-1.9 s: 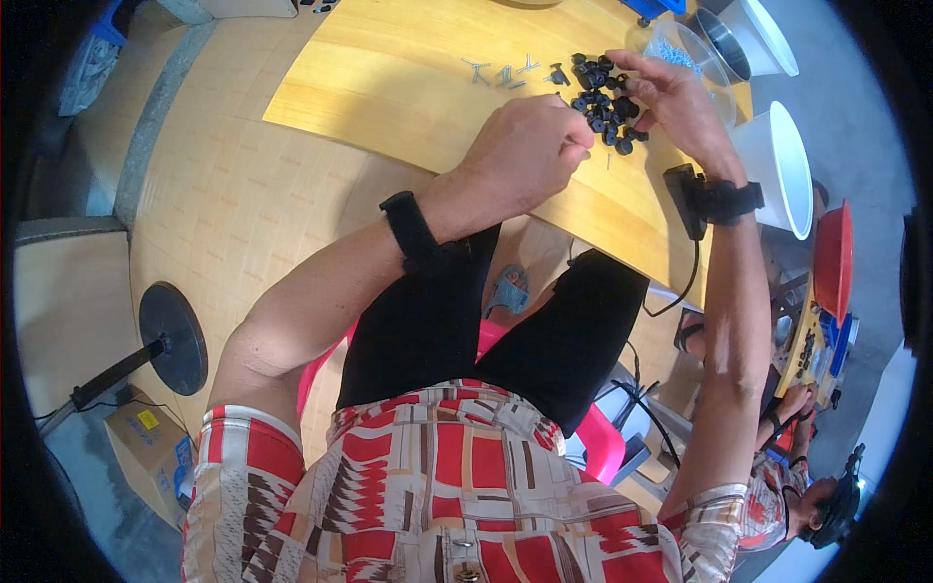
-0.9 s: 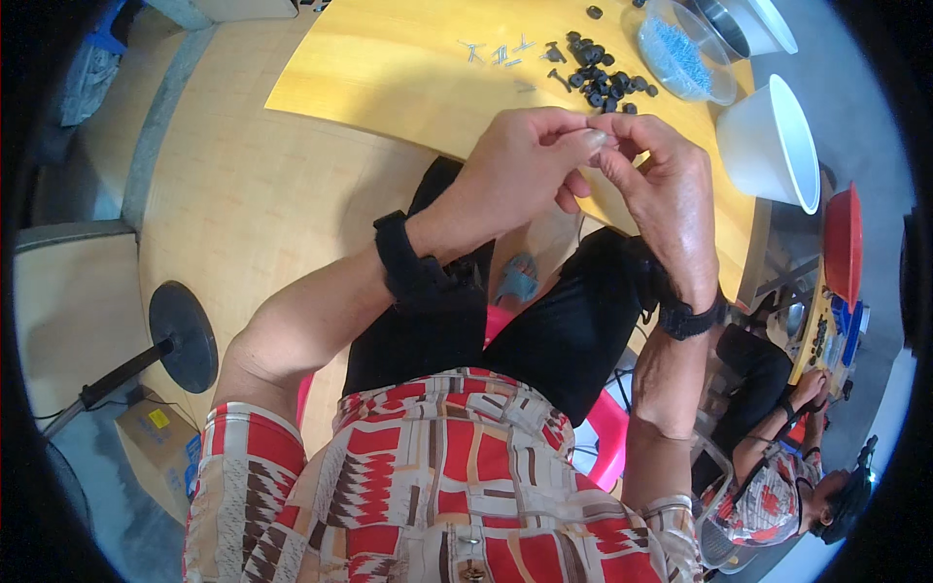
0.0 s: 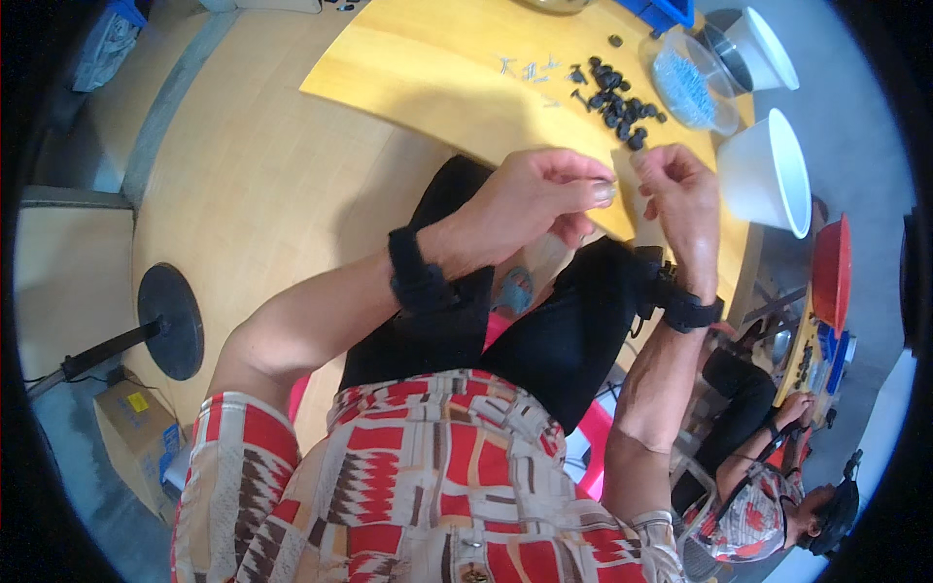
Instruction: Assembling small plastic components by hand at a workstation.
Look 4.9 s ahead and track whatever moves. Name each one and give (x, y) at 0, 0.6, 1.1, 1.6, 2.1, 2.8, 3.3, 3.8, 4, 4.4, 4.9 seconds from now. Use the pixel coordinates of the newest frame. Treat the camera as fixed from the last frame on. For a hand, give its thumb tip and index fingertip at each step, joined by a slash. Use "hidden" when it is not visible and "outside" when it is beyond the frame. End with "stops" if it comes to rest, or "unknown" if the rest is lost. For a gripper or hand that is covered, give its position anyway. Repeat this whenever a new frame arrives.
black plastic disc with stem: hidden (625, 236) (626, 228) (606, 169) (607, 174) (623, 231) (627, 262) (627, 277) (631, 276) stops
small metal spring: (634, 195) (639, 242) (625, 208) (611, 176) (615, 180) (636, 239) (635, 271) hidden hidden hidden hidden
round black plastic cap: (636, 143) (636, 143) (636, 143) (636, 143) (638, 152) (648, 245) (645, 279) (638, 287) (640, 286) (644, 287) (647, 290)
left hand: (604, 189)/(609, 186) (620, 248)/(628, 226) (620, 239)/(626, 218) (599, 179)/(608, 163) (596, 180)/(607, 166) (614, 244)/(624, 218) (616, 269)/(630, 253) (618, 286)/(638, 267) stops
right hand: (642, 160)/(644, 157) (658, 245)/(655, 229) (637, 240)/(642, 223) (680, 165)/(682, 149) (640, 158)/(644, 146) (642, 261)/(667, 223) (631, 296)/(655, 264) (624, 299)/(652, 272) (628, 300)/(654, 275) (632, 302)/(660, 276) (634, 306)/(663, 282)

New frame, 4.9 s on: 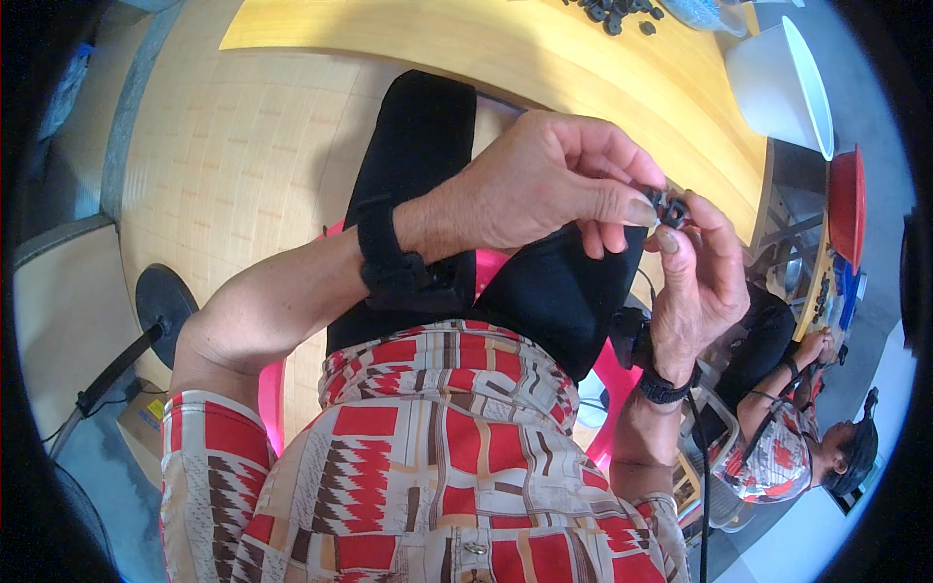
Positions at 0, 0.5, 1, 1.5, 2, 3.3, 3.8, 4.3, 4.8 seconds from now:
black plastic disc with stem: (656, 200) (659, 208) (658, 210) (663, 215) (656, 202) (659, 183) (674, 196) (698, 210) (682, 194)
round black plastic cap: (674, 213) (673, 216) (671, 217) (673, 218) (663, 203) (670, 189) (689, 204) (715, 225) (705, 201)
left hand: (641, 208)/(653, 184) (644, 215)/(656, 195) (643, 216)/(654, 199) (645, 219)/(656, 201) (644, 211)/(654, 191) (644, 176)/(644, 206) (652, 196)/(652, 211) (682, 214)/(671, 226) (667, 176)/(664, 194)
right hand: (654, 232)/(687, 202) (652, 235)/(687, 203) (653, 238)/(685, 204) (660, 243)/(690, 203) (638, 229)/(676, 187) (638, 200)/(657, 178) unknown

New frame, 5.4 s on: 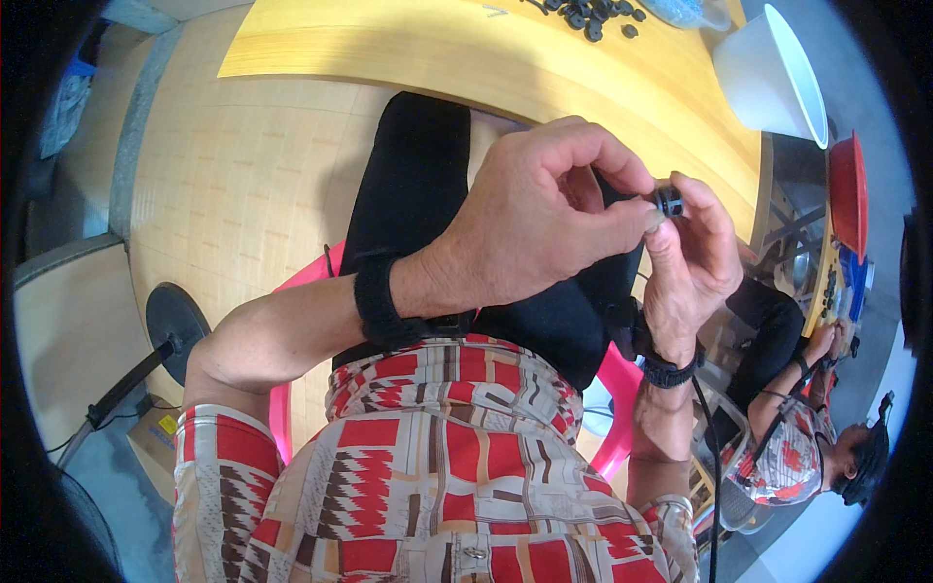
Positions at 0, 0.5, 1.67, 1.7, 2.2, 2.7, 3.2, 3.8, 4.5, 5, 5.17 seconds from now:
black plastic disc with stem: (659, 201) (723, 177) hidden hidden hidden hidden hidden hidden hidden hidden hidden
round black plastic cap: (671, 201) (730, 178) hidden hidden hidden hidden hidden hidden hidden hidden hidden
black plastic disc with stem: hidden hidden hidden hidden hidden hidden hidden (565, 65) (619, 127) (631, 159) (630, 159)
small metal spring: hidden hidden hidden hidden hidden hidden (557, 47) (586, 74) (630, 124) (643, 160) (641, 160)
left hand: (634, 222)/(631, 190) (628, 201)/(624, 184) (586, 86)/(592, 85) (587, 85)/(593, 84) (500, 5)/(521, 20) outside outside (564, 79)/(568, 59) (611, 146)/(615, 120) (620, 179)/(626, 148) (621, 179)/(626, 148)
right hand: (649, 219)/(678, 173) (710, 193)/(732, 158) (645, 50)/(643, 33) (645, 51)/(643, 34) (557, 48)/(555, 26) (542, 34)/(539, 27) (565, 30)/(577, 32) (572, 43)/(589, 52) (648, 123)/(665, 106) (655, 161)/(673, 152) (652, 165)/(673, 155)

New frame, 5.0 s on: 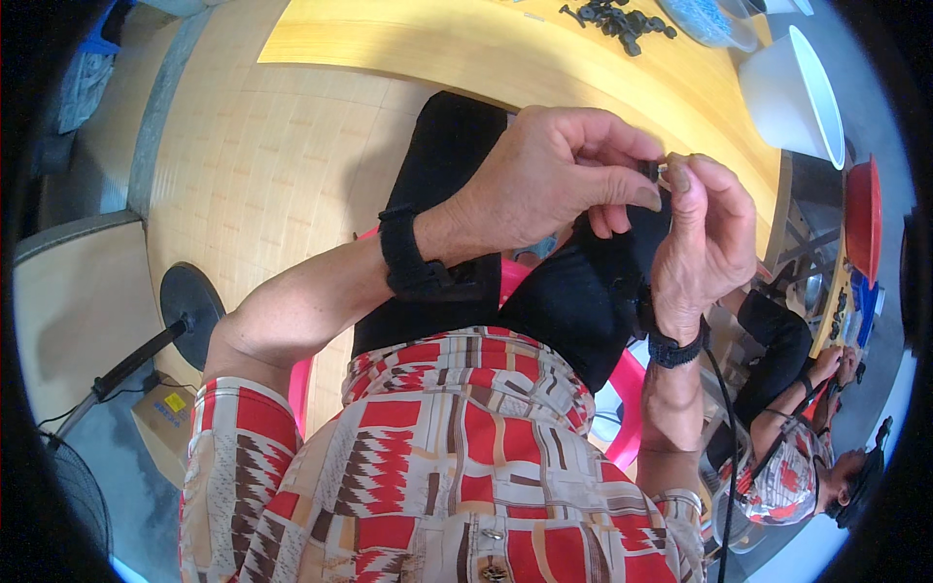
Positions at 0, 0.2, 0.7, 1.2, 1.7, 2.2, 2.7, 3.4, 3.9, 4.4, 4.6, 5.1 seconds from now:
black plastic disc with stem: (652, 171) (651, 170) (643, 154) (614, 120) (605, 103) (613, 115) (650, 179) (658, 209) (660, 211) (662, 208) (666, 213) (669, 222)
small metal spring: (663, 172) (662, 172) (653, 158) (623, 123) (614, 106) (624, 116) (658, 185) (665, 215) (675, 214) (677, 210) (679, 217) (680, 228)
round black plastic cap: hidden hidden (668, 29) (668, 29) (673, 36) (678, 43) (693, 201) (710, 208) (712, 227) (698, 224) stops
left hand: (640, 189)/(648, 159) (642, 189)/(648, 159) (640, 170)/(648, 152) (616, 134)/(621, 122) (608, 114)/(610, 102) (612, 130)/(618, 113) (640, 192)/(649, 167) (650, 215)/(664, 193) (649, 224)/(663, 197) (650, 222)/(661, 197) (655, 227)/(666, 202) (657, 239)/(667, 208)
right hand: (674, 174)/(692, 166) (671, 177)/(692, 169) (718, 171)/(719, 143) (665, 77)/(670, 63) (669, 43)/(659, 24) (680, 57)/(675, 44) (713, 206)/(690, 179) (722, 221)/(707, 182) (728, 246)/(707, 203) (704, 245)/(703, 204) (700, 246)/(701, 205) (688, 252)/(699, 209)

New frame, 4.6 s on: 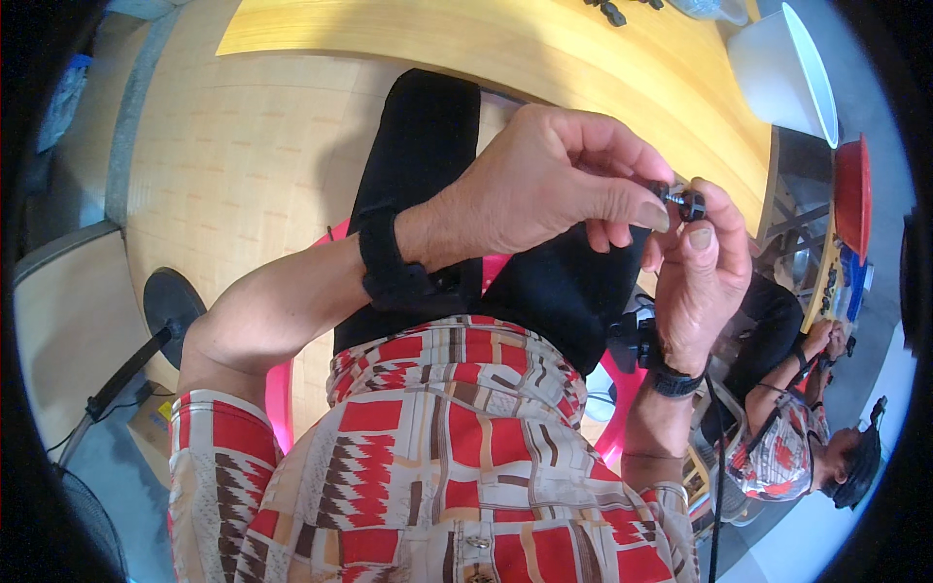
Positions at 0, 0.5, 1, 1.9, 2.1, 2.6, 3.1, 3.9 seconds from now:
round black plastic cap: (692, 206) (690, 211) (684, 208) (666, 189) (663, 184) (668, 197) (662, 194) (672, 199)
right hand: (698, 229)/(697, 184) (685, 235)/(695, 189) (676, 234)/(689, 191) (654, 219)/(677, 172) (659, 216)/(677, 170) (665, 220)/(679, 184) (656, 229)/(675, 176) (670, 223)/(684, 183)

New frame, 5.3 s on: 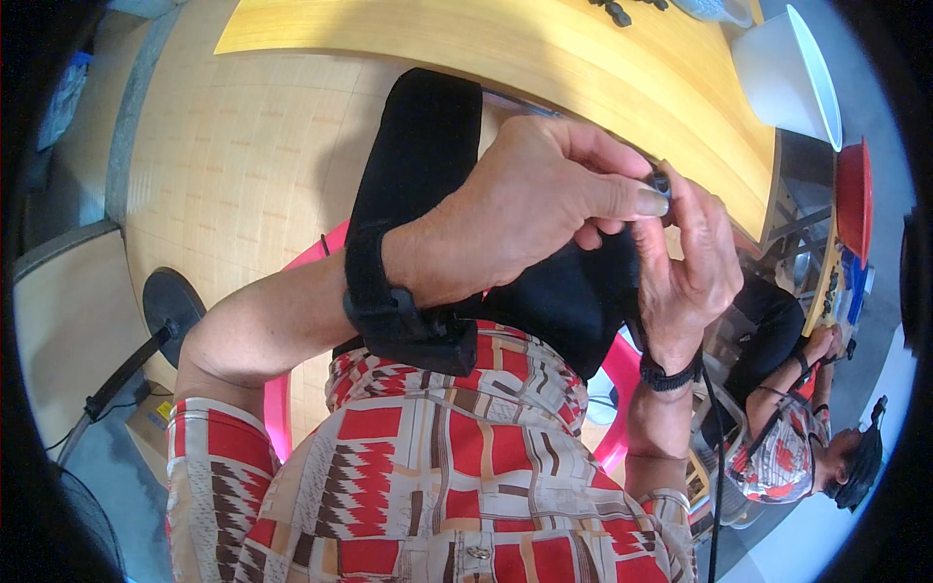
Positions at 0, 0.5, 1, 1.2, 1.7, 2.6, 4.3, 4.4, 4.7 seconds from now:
black plastic disc with stem: (652, 184) (652, 181) (660, 189) (663, 192) (667, 195) (673, 202) (865, 109) (862, 104) hidden
round black plastic cap: (660, 185) (661, 183) (669, 189) (671, 192) (683, 198) (682, 200) (870, 108) (866, 103) hidden
left hand: (654, 195)/(642, 182) (654, 193)/(644, 181) (663, 215)/(651, 202) (657, 215)/(642, 197) (657, 208)/(652, 196) (663, 211)/(656, 198) (650, 179)/(654, 176) (652, 181)/(656, 179) (633, 158)/(634, 157)
right hand: (635, 211)/(670, 165) (640, 206)/(673, 161) (651, 211)/(679, 170) (644, 208)/(673, 169) (656, 207)/(676, 177) (658, 214)/(683, 179) (860, 108)/(867, 111) (860, 102)/(866, 105) (776, 38)/(785, 26)

